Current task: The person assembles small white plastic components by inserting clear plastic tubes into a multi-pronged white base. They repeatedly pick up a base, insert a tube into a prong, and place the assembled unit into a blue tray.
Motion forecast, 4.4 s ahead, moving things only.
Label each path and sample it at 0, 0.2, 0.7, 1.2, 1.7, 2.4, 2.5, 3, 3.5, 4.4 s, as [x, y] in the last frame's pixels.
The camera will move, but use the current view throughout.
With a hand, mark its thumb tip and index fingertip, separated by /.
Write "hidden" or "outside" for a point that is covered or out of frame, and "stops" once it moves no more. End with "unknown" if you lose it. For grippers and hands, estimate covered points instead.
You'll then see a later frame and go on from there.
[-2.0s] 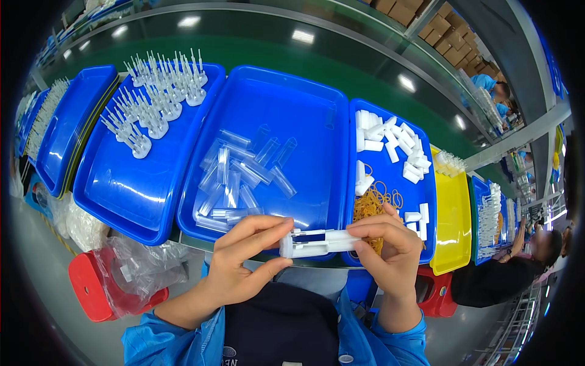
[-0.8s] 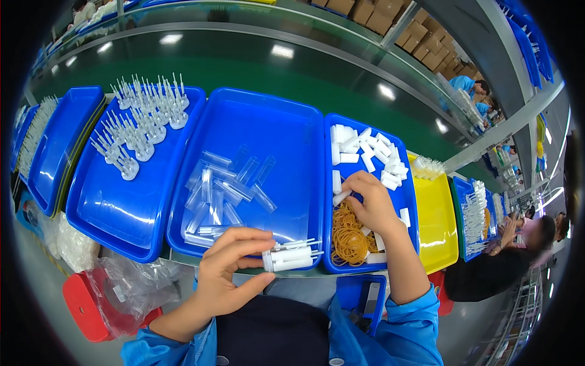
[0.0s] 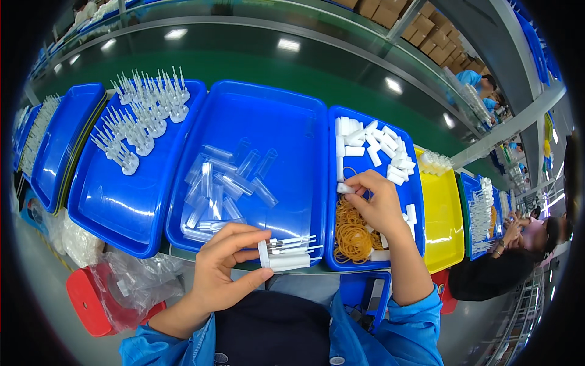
small white plastic sleeve: [346, 188] [362, 192] [352, 209] [335, 240] [330, 245] [321, 248] [322, 248] [325, 251] [322, 251] [298, 264]
right hand: [350, 199]/[348, 186] [359, 200]/[365, 191] [354, 219]/[364, 213] [344, 244]/[344, 242] [339, 254]/[337, 242] [334, 253]/[330, 242] [336, 256]/[331, 246] [336, 260]/[334, 245] [332, 259]/[331, 249] [394, 187]/[397, 182]

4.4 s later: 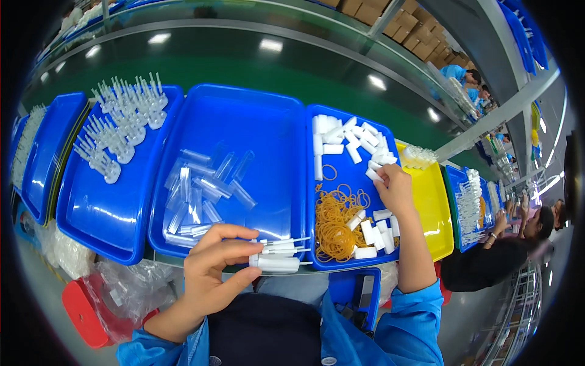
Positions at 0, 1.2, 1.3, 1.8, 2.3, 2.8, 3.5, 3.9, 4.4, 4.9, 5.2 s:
white multi-pronged base: [264, 256] [265, 254] [265, 254] [271, 257] [264, 250] [258, 249] [257, 246] [255, 247] [263, 251] [258, 251] [241, 246]
small white plastic sleeve: [375, 176] [298, 251] [298, 250] [285, 258] [278, 252] hidden hidden hidden hidden hidden hidden
small white plastic sleeve: hidden [374, 168] [374, 168] [374, 168] [374, 168] [387, 158] [340, 221] [316, 238] [296, 252] [274, 257] [248, 254]
left hand: [259, 274]/[258, 240] [264, 273]/[260, 234] [263, 273]/[260, 234] [268, 274]/[264, 237] [260, 267]/[255, 233] [256, 265]/[251, 232] [255, 264]/[250, 229] [255, 265]/[248, 229] [264, 270]/[261, 236] [262, 271]/[257, 233] [244, 264]/[236, 225]
right hand: [377, 183]/[380, 178] [314, 257]/[317, 246] [312, 258]/[315, 248] [296, 268]/[299, 252] [323, 231]/[331, 209] [381, 172]/[382, 168] [340, 229]/[342, 222] [327, 242]/[325, 234] [305, 260]/[303, 249] [290, 262]/[296, 248] [293, 220]/[290, 208]

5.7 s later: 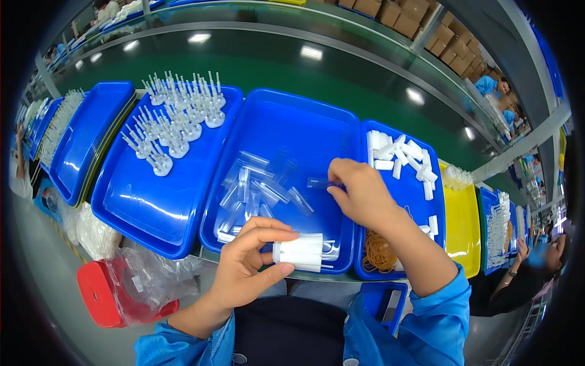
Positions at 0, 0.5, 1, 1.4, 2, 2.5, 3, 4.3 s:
white multi-pronged base: [288, 252] [307, 249] [311, 252] [313, 251] [309, 248] [307, 247] [306, 250] [309, 254]
clear plastic tube: [324, 183] [381, 240] [358, 256] [354, 254] [367, 254] [359, 258] [358, 257] [353, 245]
left hand: [292, 268]/[296, 234] [304, 268]/[310, 243] [315, 271]/[318, 248] [318, 272]/[320, 250] [312, 266]/[314, 244] [311, 264]/[314, 241] [311, 270]/[313, 250] [304, 272]/[304, 248]
right hand: [334, 192]/[331, 178] [389, 246]/[386, 229] [368, 260]/[364, 244] [362, 259]/[360, 243] [378, 259]/[378, 244] [366, 264]/[367, 246] [365, 265]/[365, 248] [355, 248]/[365, 231]

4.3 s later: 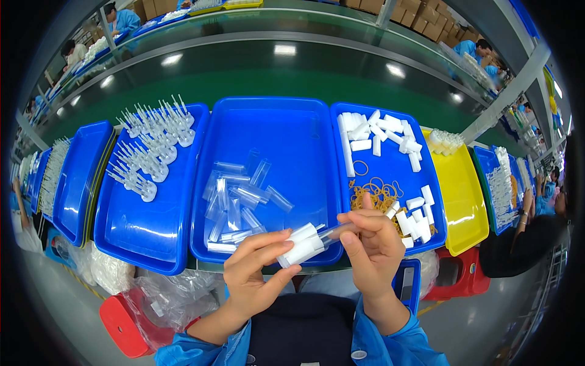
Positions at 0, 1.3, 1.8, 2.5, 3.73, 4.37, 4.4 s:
white multi-pronged base: [296, 249] [300, 239] [298, 242] [251, 233] [291, 252] [282, 250] [282, 250]
clear plastic tube: [337, 233] [332, 217] [305, 234] hidden hidden hidden hidden
clear plastic tube: hidden hidden hidden [288, 249] [334, 240] [343, 239] [343, 238]
left hand: [296, 268]/[289, 244] [303, 258]/[295, 238] [303, 262]/[287, 239] [254, 252]/[242, 226] [301, 272]/[296, 251] [293, 271]/[286, 244] [292, 270]/[285, 243]
right hand: [342, 236]/[348, 217] [287, 259]/[343, 198] [284, 263]/[321, 211] [288, 262]/[288, 248] [343, 248]/[334, 225] [351, 249]/[356, 236] [351, 250]/[355, 236]

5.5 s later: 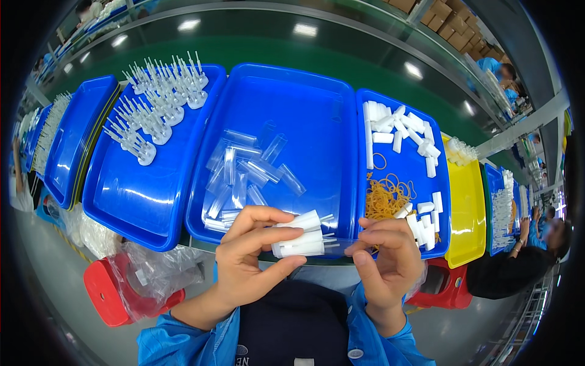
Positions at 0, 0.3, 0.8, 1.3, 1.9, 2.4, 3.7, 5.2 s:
white multi-pronged base: [292, 238] [292, 240] [294, 240] [310, 230] [236, 189] [268, 219] [289, 235] [302, 229]
clear plastic tube: [343, 247] [337, 245] [344, 231] [342, 211] hidden hidden hidden hidden
clear plastic tube: hidden hidden hidden hidden [287, 228] [331, 227] [345, 241] [315, 220]
left hand: [305, 259]/[300, 230] [303, 262]/[300, 237] [301, 261]/[302, 238] [319, 245]/[305, 215] [247, 208]/[223, 170] [272, 238]/[267, 205] [290, 255]/[292, 229] [309, 248]/[298, 218]
right hand: [354, 252]/[363, 236] [352, 249]/[363, 236] [340, 239]/[357, 211] [297, 251]/[357, 199] [299, 241]/[299, 226] [344, 237]/[344, 228] [350, 246]/[358, 230] [289, 248]/[330, 203]

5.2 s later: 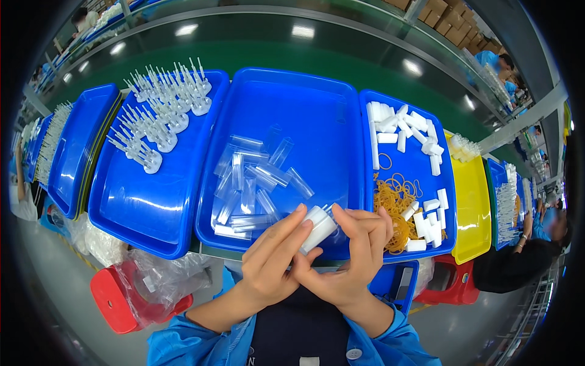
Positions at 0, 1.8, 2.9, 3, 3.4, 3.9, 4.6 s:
white multi-pronged base: [312, 231] [297, 245] [295, 240] [295, 240] [295, 238] [295, 237] [295, 228]
clear plastic tube: hidden [362, 235] [346, 246] [347, 244] [347, 243] [345, 242] [332, 210]
left hand: [319, 250]/[308, 221] [302, 267]/[299, 238] [304, 258]/[306, 240] [304, 257]/[305, 238] [304, 257]/[303, 237] [304, 258]/[309, 241] [299, 243]/[298, 214]
right hand: [299, 251]/[339, 205] [374, 241]/[379, 226] [359, 253]/[363, 245] [360, 251]/[364, 242] [361, 249]/[362, 239] [356, 247]/[359, 237] [325, 226]/[344, 191]

